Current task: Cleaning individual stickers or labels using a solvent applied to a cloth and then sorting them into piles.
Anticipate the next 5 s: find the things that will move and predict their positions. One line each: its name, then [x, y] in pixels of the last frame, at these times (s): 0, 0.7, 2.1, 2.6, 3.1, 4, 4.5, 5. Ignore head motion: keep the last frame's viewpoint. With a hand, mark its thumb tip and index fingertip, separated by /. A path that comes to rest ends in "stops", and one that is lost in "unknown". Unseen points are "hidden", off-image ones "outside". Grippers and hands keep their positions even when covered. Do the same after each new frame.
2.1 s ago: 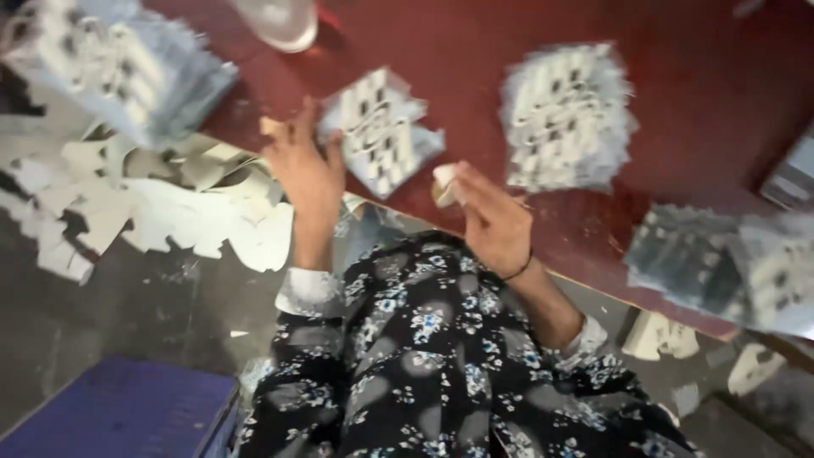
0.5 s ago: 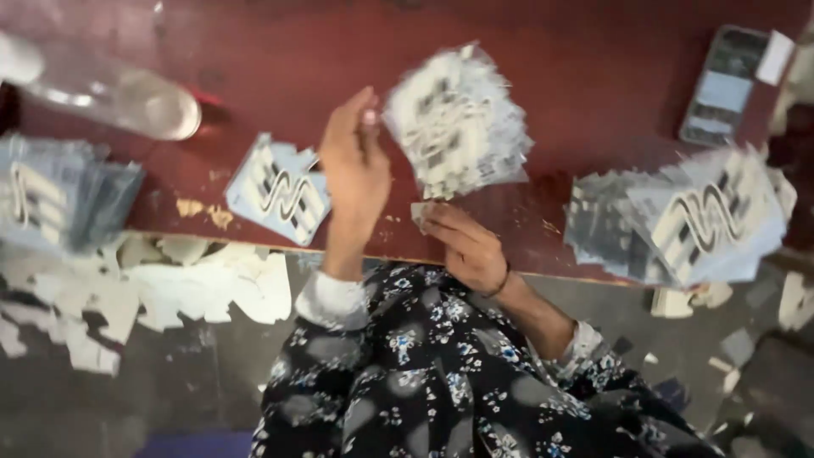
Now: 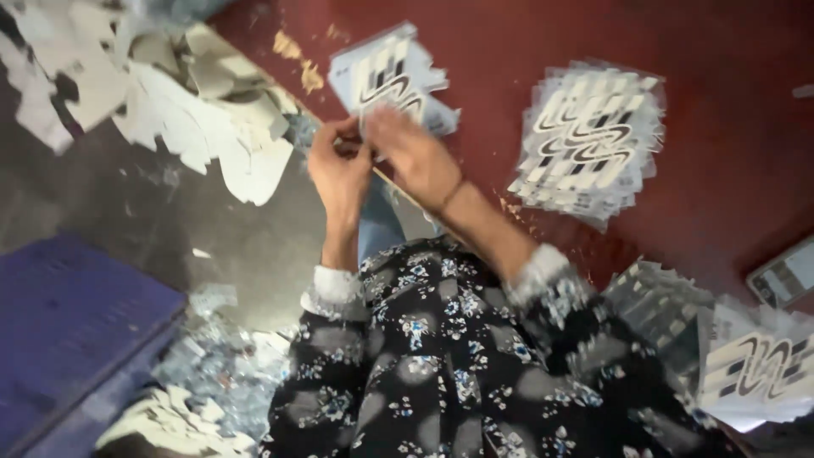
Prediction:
small white cloth: hidden hidden [547, 270] [547, 298] [559, 265] [488, 212] hidden hidden
small stack of printed stickers: [392, 87] [392, 87] [392, 87] [390, 121] [395, 131] [389, 149] [375, 163] [375, 163]
clear sticker with wavy logo: [388, 89] [374, 90] [384, 114] [377, 118] [377, 117] [422, 129] [443, 130] [430, 145]
left hand: [372, 142]/[358, 126] [374, 136]/[352, 132] [356, 137]/[339, 136] [329, 135]/[324, 134] [326, 136]/[326, 124] [406, 124]/[389, 78] [405, 129]/[397, 94] [401, 130]/[394, 87]
right hand: [396, 146]/[376, 120] [413, 134]/[399, 100] [564, 296]/[567, 290] [565, 323]/[567, 317] [571, 298]/[577, 292] [509, 250]/[511, 238] [416, 190]/[402, 152] [447, 151]/[431, 114]

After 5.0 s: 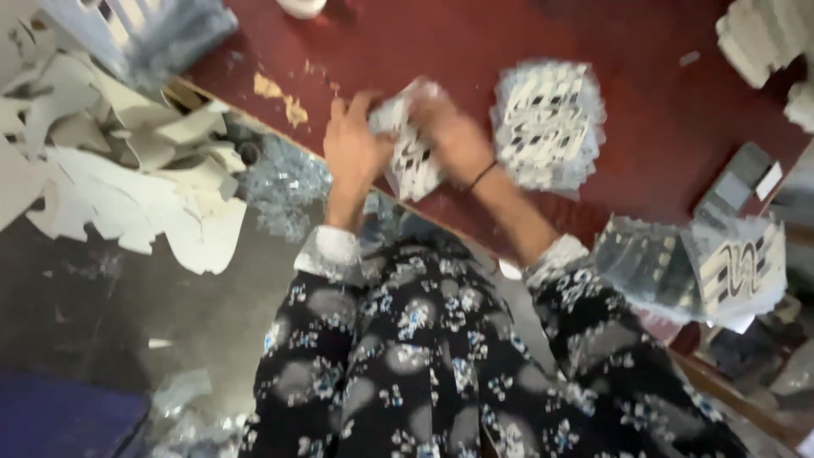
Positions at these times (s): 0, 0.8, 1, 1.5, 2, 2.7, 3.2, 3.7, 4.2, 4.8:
small white cloth: hidden [473, 212] [467, 175] hidden hidden [463, 153] [474, 168] [485, 183] [495, 198] [486, 199]
clear sticker with wavy logo: [410, 142] [546, 112] [546, 112] [546, 112] [546, 112] hidden hidden hidden hidden hidden
clear sticker with wavy logo: hidden [415, 130] [415, 130] [411, 125] [414, 135] [546, 110] [546, 110] [546, 110] [546, 110] hidden
clear sticker with wavy logo: hidden hidden hidden hidden hidden [417, 132] [407, 137] [416, 136] [416, 139] [560, 115]
left hand: [388, 129]/[377, 88] [479, 81]/[473, 46] [363, 119]/[344, 101] [365, 125]/[349, 112] [380, 138]/[356, 127] [395, 118]/[383, 87] [392, 145]/[378, 108] [388, 141]/[380, 109] [381, 146]/[392, 133] [395, 110]/[398, 91]
right hand: [431, 142]/[411, 110] [494, 241]/[479, 225] [479, 192]/[473, 180] [401, 165]/[379, 137] [418, 193]/[402, 162] [474, 169]/[471, 145] [413, 127]/[414, 98] [464, 183]/[446, 163] [512, 214]/[524, 199] [512, 203]/[519, 182]

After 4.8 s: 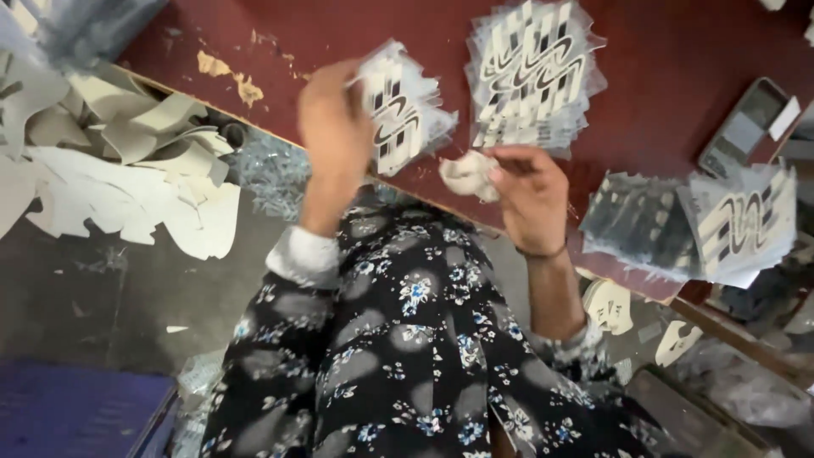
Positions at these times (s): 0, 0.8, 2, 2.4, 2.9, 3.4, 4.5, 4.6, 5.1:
small white cloth: [468, 174] hidden [491, 189] [426, 160] hidden hidden hidden hidden hidden
clear sticker with wavy logo: [394, 114] [389, 119] [483, 57] [540, 68] [540, 68] [540, 68] hidden hidden hidden
clear sticker with wavy logo: hidden hidden hidden [393, 117] [387, 121] [396, 113] [530, 69] stops
left hand: [361, 89]/[360, 68] [358, 117]/[342, 90] [432, 51]/[427, 30] [362, 129]/[339, 93] [366, 124]/[342, 86] [361, 120]/[350, 86] [378, 153]/[353, 128] [387, 154]/[357, 126] [381, 146]/[350, 129]
right hand: [495, 176]/[501, 152] [398, 139]/[366, 107] [511, 206]/[499, 193] [460, 157]/[445, 134] [388, 105]/[370, 78] [444, 170]/[419, 151] [398, 151]/[373, 135] [379, 119]/[358, 103] [409, 106]/[384, 98]

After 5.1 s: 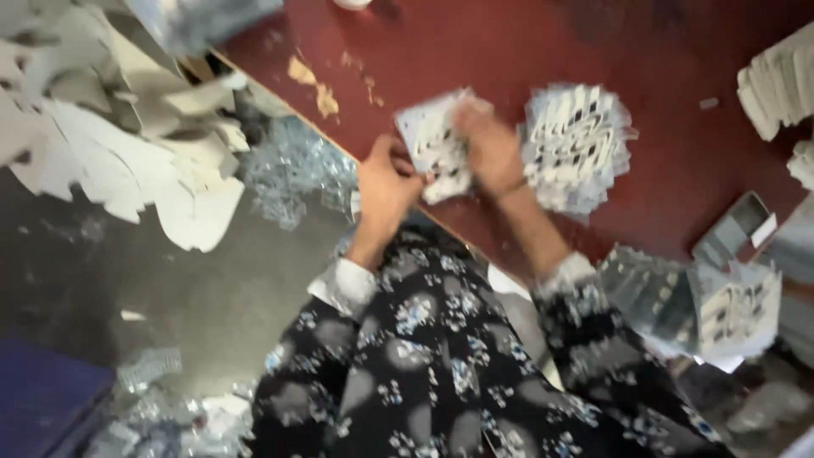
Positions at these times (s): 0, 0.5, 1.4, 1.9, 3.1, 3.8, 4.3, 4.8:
small white cloth: hidden hidden [516, 241] [563, 122] [495, 22] hidden hidden hidden
clear sticker with wavy logo: [436, 146] [446, 136] [589, 145] stops
clear sticker with wavy logo: hidden hidden [435, 154] [435, 154] [435, 154] [435, 154] [435, 154] [414, 129]
left hand: [430, 175]/[405, 153] [400, 161]/[397, 152] [458, 61]/[370, 6] outside outside outside [398, 192]/[387, 188] [410, 180]/[394, 165]
right hand: [461, 145]/[441, 133] [449, 201]/[437, 178] [531, 256]/[535, 242] [570, 157]/[575, 136] [523, 48]/[532, 2] [288, 6]/outside [511, 119]/[520, 95] [436, 151]/[428, 121]

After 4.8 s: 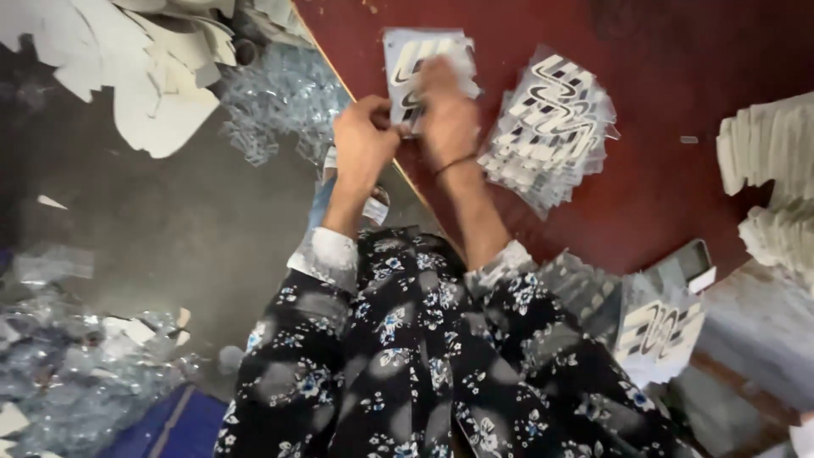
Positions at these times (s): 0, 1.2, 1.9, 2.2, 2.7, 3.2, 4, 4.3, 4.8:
small white cloth: hidden [487, 212] hidden hidden hidden hidden [459, 195] [461, 140] [479, 17]
clear sticker with wavy logo: [421, 79] [520, 87] [553, 134] [553, 134] [553, 134] hidden hidden hidden hidden
clear sticker with wavy logo: hidden [447, 44] [436, 73] [424, 80] [406, 76] [448, 84] [521, 97] [571, 118] [571, 118]
clear sticker with wavy logo: hidden hidden hidden hidden hidden hidden [457, 46] [449, 75] [430, 72]
left hand: [402, 126]/[391, 106] [465, 97]/[469, 84] [393, 101]/[390, 95] [394, 108]/[385, 99] [381, 103]/[371, 100] unknown
right hand: [436, 108]/[437, 75] [496, 217]/[503, 204] [424, 120]/[425, 80] [428, 98]/[433, 74] [441, 104]/[446, 89] [600, 325]/[622, 319] [472, 215]/[467, 199] [466, 168]/[465, 142] [438, 71]/[429, 42]

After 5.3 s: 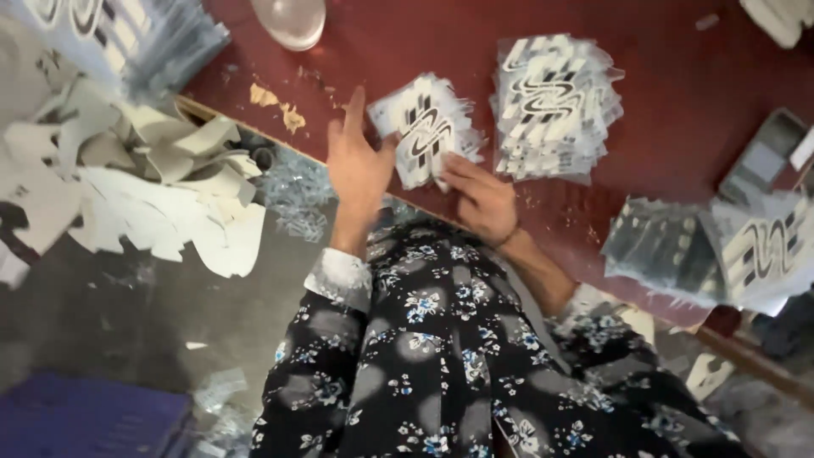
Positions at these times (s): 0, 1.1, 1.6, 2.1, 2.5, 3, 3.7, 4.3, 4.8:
small white cloth: [441, 172] hidden hidden hidden [481, 205] [498, 207] [509, 224] hidden hidden
clear sticker with wavy logo: [422, 132] [547, 96] [547, 96] [547, 96] [547, 96] [547, 96] hidden hidden hidden
clear sticker with wavy logo: hidden [416, 128] [418, 127] [429, 137] [422, 139] [416, 136] [548, 100] stops
left hand: [394, 141]/[362, 102] [409, 171]/[382, 139] [402, 161]/[375, 137] [401, 139]/[391, 111] [383, 124]/[374, 111] [369, 124]/[370, 106] [499, 88]/[498, 71] [398, 169]/[382, 140] [412, 165]/[385, 140]
right hand: [465, 191]/[445, 174] [442, 167]/[425, 148] [421, 151]/[406, 128] [445, 203]/[424, 179] [495, 229]/[480, 210] [514, 221]/[507, 211] [522, 236]/[515, 226] [430, 172]/[414, 151] [432, 167]/[412, 149]

